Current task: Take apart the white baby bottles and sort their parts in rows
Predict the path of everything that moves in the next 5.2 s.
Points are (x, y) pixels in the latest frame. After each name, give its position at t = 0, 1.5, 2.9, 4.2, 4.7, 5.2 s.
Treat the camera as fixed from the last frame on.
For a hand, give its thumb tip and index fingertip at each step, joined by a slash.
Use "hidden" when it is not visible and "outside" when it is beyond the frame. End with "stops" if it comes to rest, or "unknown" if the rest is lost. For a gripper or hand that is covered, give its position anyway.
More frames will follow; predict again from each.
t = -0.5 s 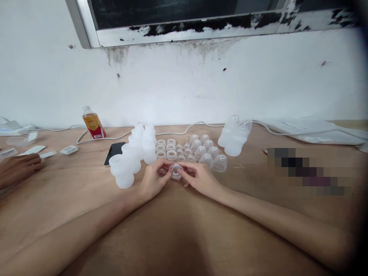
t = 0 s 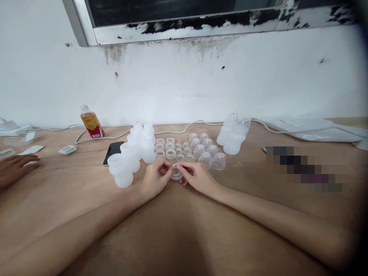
clear screw ring with nipple: (176, 172) (175, 170) (175, 170) (180, 166) (178, 168) (189, 156)
white baby bottle body: (121, 170) (121, 170) (121, 170) (121, 170) (136, 175) (168, 164)
left hand: (174, 169)/(172, 170) (176, 174)/(173, 170) (171, 172)/(174, 166) (141, 156)/(129, 129) (137, 182)/(131, 172) (169, 174)/(164, 165)
right hand: (178, 168)/(171, 167) (178, 175)/(174, 167) (179, 172)/(174, 164) (182, 165)/(173, 158) (178, 169)/(175, 154) (188, 158)/(192, 153)

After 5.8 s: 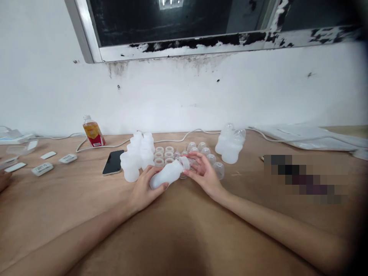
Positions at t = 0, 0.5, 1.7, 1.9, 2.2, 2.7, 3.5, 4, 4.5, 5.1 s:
clear screw ring with nipple: (184, 163) (183, 172) (182, 172) (182, 170) (182, 173) (183, 172) (180, 163) (178, 164) (169, 156) (177, 164)
white baby bottle body: (167, 175) (164, 183) (165, 177) (164, 176) (166, 178) (168, 182) (165, 172) (165, 173) (160, 168) (163, 173)
clear dome cap: (219, 170) (219, 170) (219, 170) (219, 170) (219, 170) (219, 170) (219, 170) (213, 176) (185, 158) (185, 158)
left hand: (166, 182)/(166, 172) (162, 178)/(165, 175) (168, 185)/(167, 171) (167, 183)/(166, 169) (167, 185)/(168, 171) (169, 192)/(169, 169) (166, 181)/(164, 165) (167, 182)/(165, 166) (162, 174)/(159, 165) (166, 181)/(164, 169)
right hand: (185, 171)/(190, 156) (186, 182)/(179, 169) (183, 174)/(177, 166) (184, 179)/(175, 165) (180, 170)/(180, 175) (181, 176)/(177, 169) (201, 153)/(215, 159) (208, 177)/(218, 174) (192, 166)/(185, 155) (193, 161)/(187, 150)

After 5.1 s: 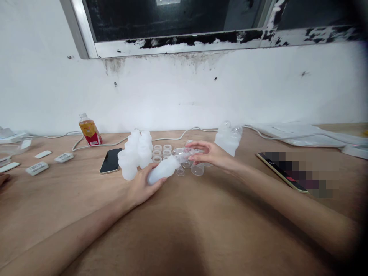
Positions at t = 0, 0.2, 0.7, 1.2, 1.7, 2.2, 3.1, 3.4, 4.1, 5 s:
clear screw ring with nipple: (175, 161) (179, 161) (179, 166) (217, 150) (235, 140) (239, 138) (244, 138) (248, 142) stops
white baby bottle body: (162, 170) (163, 173) (162, 180) (202, 172) (227, 155) (234, 154) (240, 155) stops
clear dome cap: (183, 155) (185, 157) (184, 163) (221, 144) (238, 136) (241, 134) (247, 132) (249, 138) stops
clear screw ring: hidden hidden (158, 169) (158, 169) (158, 169) (158, 169) (158, 169) (158, 169) (158, 169) (163, 174)
left hand: (164, 178)/(162, 166) (165, 180)/(163, 166) (166, 179)/(168, 176) (167, 182)/(176, 181) (173, 193)/(178, 187) (174, 194)/(178, 188) (174, 195)/(177, 192) (171, 207)/(176, 182) (171, 209)/(175, 180) (167, 177)/(168, 165)
right hand: (191, 158)/(185, 147) (191, 163)/(182, 151) (189, 172)/(178, 157) (222, 148)/(210, 143) (230, 140)/(240, 142) (234, 138)/(244, 138) (237, 136)/(247, 130) (194, 162)/(189, 141) (175, 203)/(171, 180) (178, 178)/(174, 166)

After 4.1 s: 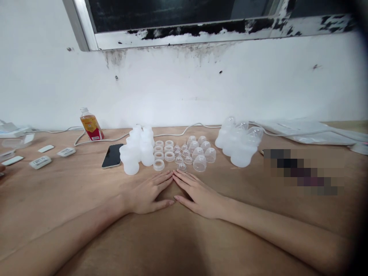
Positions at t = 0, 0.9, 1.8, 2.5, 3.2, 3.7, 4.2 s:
clear screw ring: (159, 165) (165, 170) (169, 167) (171, 170) (176, 170) (172, 174) (171, 175)
clear silicone nipple: (182, 166) (179, 172) (184, 162) (174, 170) (177, 168) (173, 172) (172, 172)
left hand: (173, 204)/(177, 175) (169, 173)/(170, 160) (172, 174)/(168, 163) (174, 177)/(171, 166) (172, 171)/(172, 165) (170, 173)/(170, 173) (170, 171)/(169, 172)
right hand: (177, 198)/(172, 175) (180, 174)/(176, 162) (183, 167)/(180, 157) (181, 175)/(171, 171) (178, 169)/(173, 165) (175, 171)/(173, 171) (174, 170)/(173, 172)

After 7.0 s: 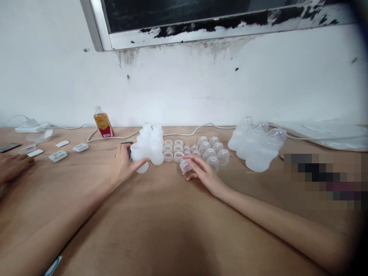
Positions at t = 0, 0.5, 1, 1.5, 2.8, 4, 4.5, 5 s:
clear screw ring: (185, 166) (188, 164) (187, 165) (192, 161) (195, 168) (190, 170) (188, 172) (183, 156)
clear silicone nipple: (187, 163) (189, 160) (190, 162) (195, 159) (199, 167) (197, 170) (193, 161) (189, 153)
white baby bottle body: (140, 157) (168, 165) (171, 164) (174, 165) (177, 170) (175, 172) (175, 172) (171, 164)
left hand: (145, 159)/(134, 149) (173, 169)/(165, 159) (174, 171)/(169, 156) (175, 174)/(173, 159) (180, 178)/(182, 160) (176, 180)/(177, 163) (172, 178)/(176, 166) (172, 172)/(168, 161)
right hand: (188, 161)/(182, 159) (188, 162)/(187, 155) (187, 164)/(190, 161) (191, 163)/(193, 157) (194, 162)/(192, 170) (189, 180)/(183, 164) (184, 167)/(190, 180) (201, 168)/(204, 160)

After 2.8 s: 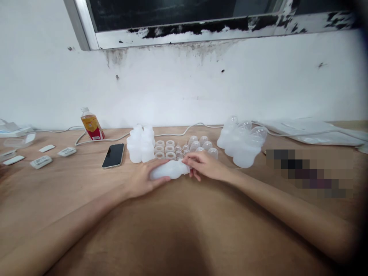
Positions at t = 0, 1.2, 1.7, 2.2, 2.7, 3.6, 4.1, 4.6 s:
clear screw ring: (185, 167) (180, 170) (179, 171) (174, 156) (172, 154) (178, 160) (179, 164) (180, 166)
clear silicone nipple: (189, 166) (187, 170) (183, 160) (179, 152) (178, 150) (184, 157) (185, 162) (186, 161)
white baby bottle body: (167, 170) (165, 172) (166, 172) (162, 164) (160, 163) (163, 168) (162, 173) (160, 180)
clear dome cap: (202, 162) (202, 162) (202, 162) (196, 165) (180, 174) (189, 157) (185, 162) (186, 160)
left hand: (170, 178)/(172, 160) (166, 180)/(168, 163) (164, 178)/(166, 166) (163, 173)/(159, 161) (163, 171)/(160, 161) (165, 175)/(163, 162) (166, 176)/(166, 167) (163, 171)/(173, 179)
right hand: (183, 161)/(183, 169) (179, 180)/(174, 164) (174, 167)/(181, 179) (191, 167)/(194, 159) (180, 171)/(179, 165) (191, 158)/(190, 150) (185, 165)/(180, 157) (187, 167)/(178, 158)

